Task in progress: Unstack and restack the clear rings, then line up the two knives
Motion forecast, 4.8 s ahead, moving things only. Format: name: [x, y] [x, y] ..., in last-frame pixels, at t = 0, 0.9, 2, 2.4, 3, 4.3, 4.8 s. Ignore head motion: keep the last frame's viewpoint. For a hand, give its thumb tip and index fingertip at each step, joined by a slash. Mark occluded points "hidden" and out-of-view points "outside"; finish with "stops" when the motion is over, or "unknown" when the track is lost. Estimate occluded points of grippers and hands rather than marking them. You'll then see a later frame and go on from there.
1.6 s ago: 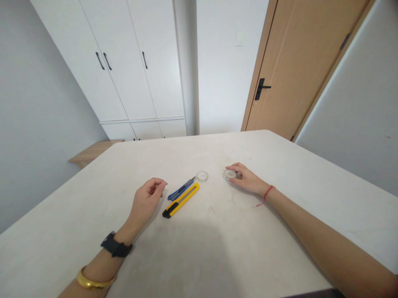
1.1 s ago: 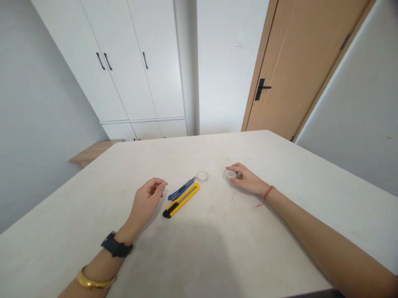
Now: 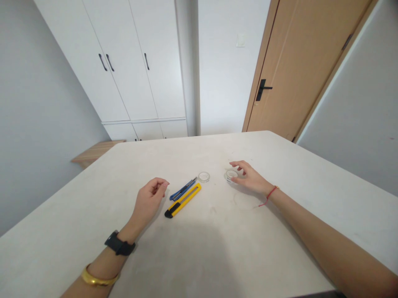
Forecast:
clear tape ring: [204, 176] [204, 176] [217, 159] [234, 166] [232, 172] stops
right hand: [231, 178]/[228, 166] [201, 183]/[204, 176] [218, 169]/[214, 154] [234, 174]/[231, 163] [233, 178]/[230, 168] stops

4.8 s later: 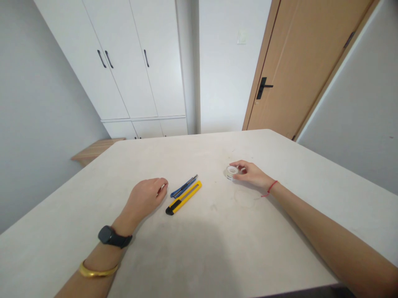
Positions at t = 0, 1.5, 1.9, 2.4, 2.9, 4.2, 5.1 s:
yellow utility knife: [184, 198] [184, 198] [184, 198] [184, 198] [184, 198] [241, 210] [250, 209]
blue utility knife: [184, 187] [184, 187] [184, 187] [184, 187] [184, 187] [185, 186] [192, 198]
left hand: [166, 185]/[166, 188] [167, 187]/[168, 189] [168, 187]/[168, 189] [168, 187]/[169, 190] [169, 188]/[172, 187] [174, 197]/[186, 188] [184, 212]/[197, 206]
right hand: [233, 176]/[230, 166] [231, 180]/[229, 169] [231, 180]/[229, 168] [231, 180]/[228, 168] [231, 177]/[231, 161] [249, 242]/[243, 232] [263, 238]/[265, 233]

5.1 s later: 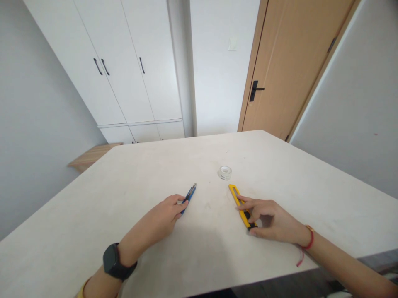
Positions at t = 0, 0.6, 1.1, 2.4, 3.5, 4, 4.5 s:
clear tape ring: [225, 170] [225, 170] [225, 170] [226, 170] [235, 156] [231, 154] [231, 153]
clear tape ring: [224, 174] [224, 174] [224, 174] [225, 174] [234, 159] [230, 157] [229, 156]
blue utility knife: [188, 199] [227, 205] [233, 206] [236, 211] stops
left hand: [180, 212]/[192, 206] [237, 226]/[236, 219] [246, 227]/[245, 212] [177, 192]/[180, 187] [173, 193]/[175, 191] stops
right hand: [252, 232]/[254, 227] [249, 232]/[243, 214] [249, 231]/[240, 211] [225, 179]/[227, 164] [231, 163]/[234, 155] [228, 159]/[232, 152] [227, 155]/[233, 145]

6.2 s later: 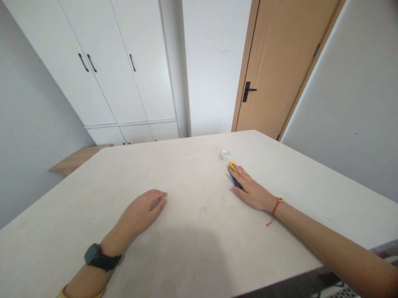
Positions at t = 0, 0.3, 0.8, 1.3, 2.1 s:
left hand: [165, 199]/[167, 197] [165, 199]/[167, 197] [165, 199]/[167, 197] [156, 190]/[154, 192] [139, 182]/[136, 193]
right hand: [232, 186]/[228, 170] [236, 182]/[234, 166] [235, 188]/[232, 174] [246, 174]/[247, 176] [245, 168]/[250, 175]

